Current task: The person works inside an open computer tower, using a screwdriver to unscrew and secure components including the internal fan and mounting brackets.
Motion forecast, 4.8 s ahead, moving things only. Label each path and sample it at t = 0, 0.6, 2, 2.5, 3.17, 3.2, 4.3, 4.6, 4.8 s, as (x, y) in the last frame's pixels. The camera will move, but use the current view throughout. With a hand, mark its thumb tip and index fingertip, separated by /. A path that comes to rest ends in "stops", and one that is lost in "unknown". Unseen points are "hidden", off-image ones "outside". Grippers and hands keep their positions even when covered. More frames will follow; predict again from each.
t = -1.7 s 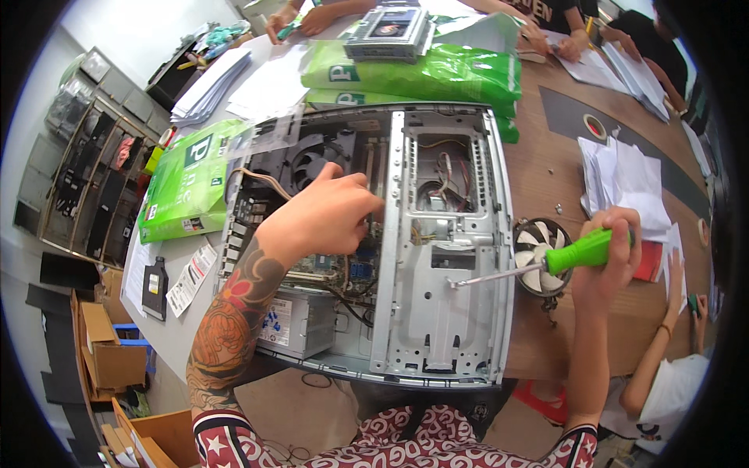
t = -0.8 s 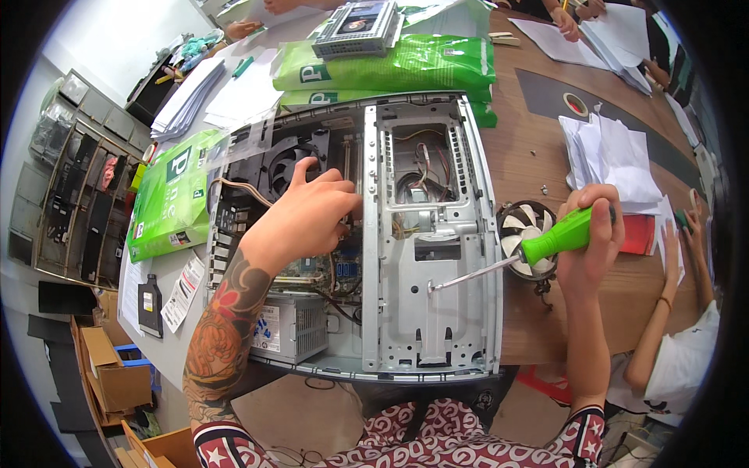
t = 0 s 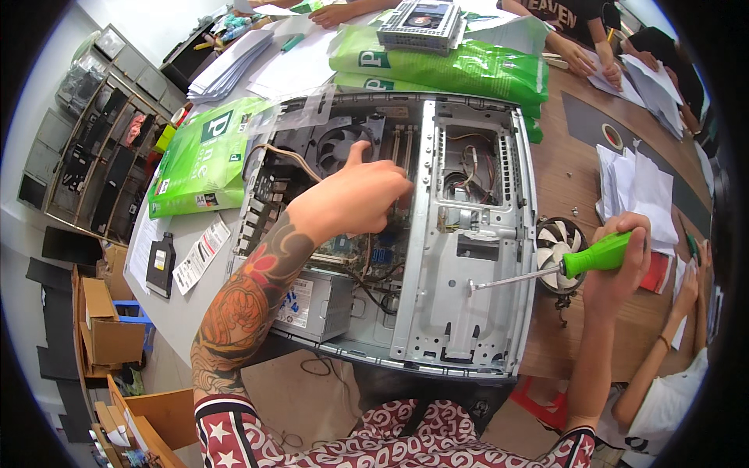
green-handled screwdriver: (564, 267) (557, 265) (564, 265) (559, 266) (548, 270) (547, 270) (552, 265) stops
right hand: (641, 229)/(620, 227) (628, 227)/(613, 225) (636, 225)/(617, 222) (630, 225)/(613, 222) (609, 226)/(598, 230) (609, 226)/(597, 229) (616, 224)/(602, 225) stops

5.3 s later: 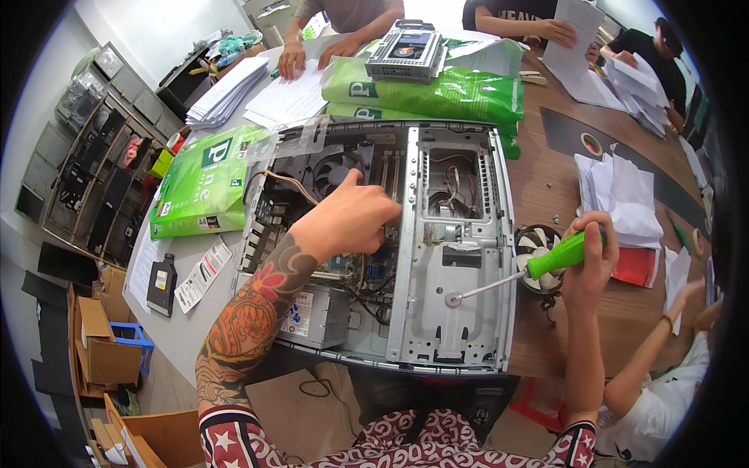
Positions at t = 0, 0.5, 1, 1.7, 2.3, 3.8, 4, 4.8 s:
green-handled screwdriver: (530, 270) (529, 270) (538, 265) (534, 262) (507, 246) stops
left hand: (372, 231)/(374, 225) (376, 233)/(374, 228) (369, 229)/(375, 226) (371, 223)/(387, 217) (344, 219)/(355, 190) (340, 224)/(355, 206) (352, 225)/(364, 207) (356, 224)/(370, 209)
right hand: (589, 224)/(577, 228) (588, 224)/(576, 227) (600, 220)/(583, 225) (571, 216)/(565, 214) (529, 198)/(527, 208) (531, 199)/(524, 206) (531, 201)/(524, 206) (536, 195)/(525, 204)

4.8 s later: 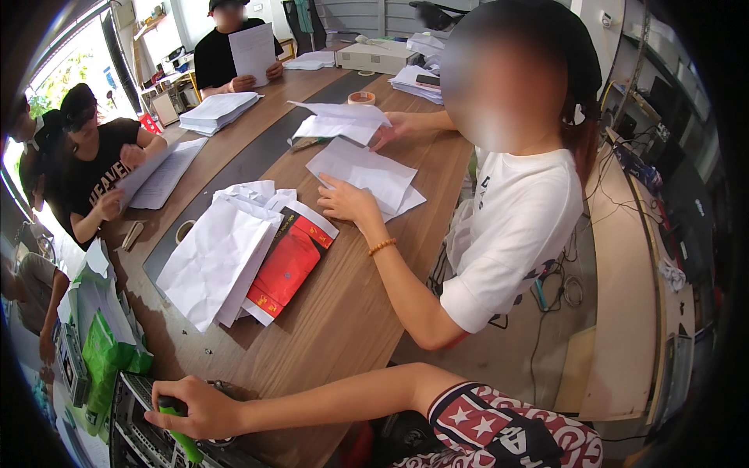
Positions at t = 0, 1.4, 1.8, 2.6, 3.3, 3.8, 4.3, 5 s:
green-handled screwdriver: (190, 449) (186, 451) (214, 435) (224, 410) stops
right hand: (150, 415)/(164, 410) (156, 418)/(162, 413) (170, 378)/(182, 383) (178, 354)/(188, 362) stops

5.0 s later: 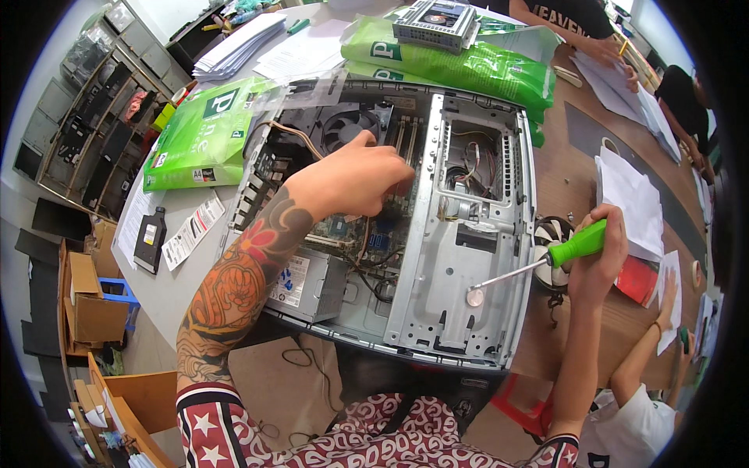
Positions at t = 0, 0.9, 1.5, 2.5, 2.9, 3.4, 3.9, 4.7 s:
left hand: (373, 198)/(389, 194) (377, 200)/(391, 200) (383, 195)/(388, 197) (376, 201)/(388, 199) (380, 199)/(394, 197) (372, 198)/(393, 197) (372, 198)/(394, 199) (388, 203)/(398, 193)

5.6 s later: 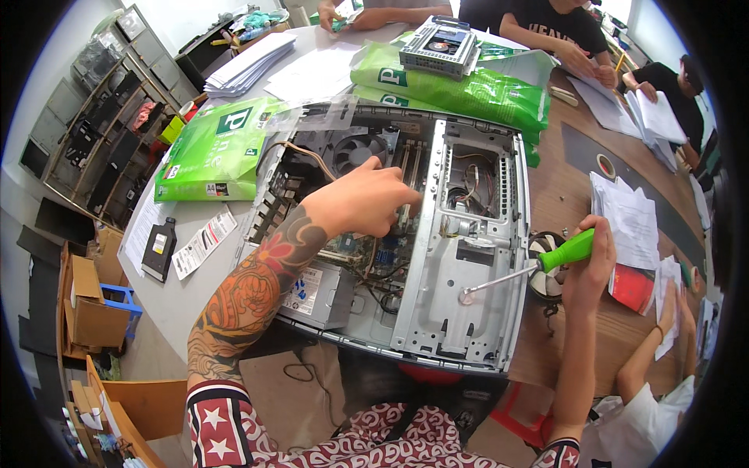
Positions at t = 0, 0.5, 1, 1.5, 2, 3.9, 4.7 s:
left hand: (388, 218)/(398, 212) (394, 217)/(396, 212) (405, 222)/(396, 216) (385, 217)/(402, 212) (386, 218)/(403, 210) (389, 217)/(395, 212) (392, 217)/(396, 213)

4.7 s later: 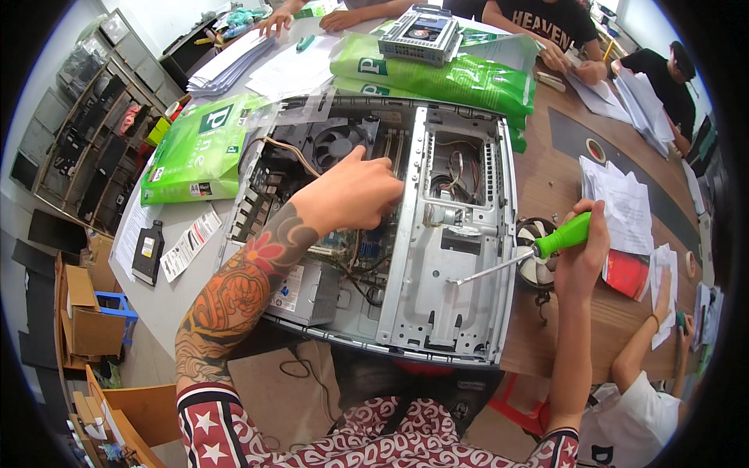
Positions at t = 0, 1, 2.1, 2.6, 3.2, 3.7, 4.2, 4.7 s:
left hand: (376, 208)/(379, 204) (377, 212)/(379, 205) (373, 210)/(383, 204) (373, 211)/(379, 207) (374, 209)/(383, 199) (369, 182)/(379, 174) (343, 177)/(351, 165) (346, 177)/(346, 166)

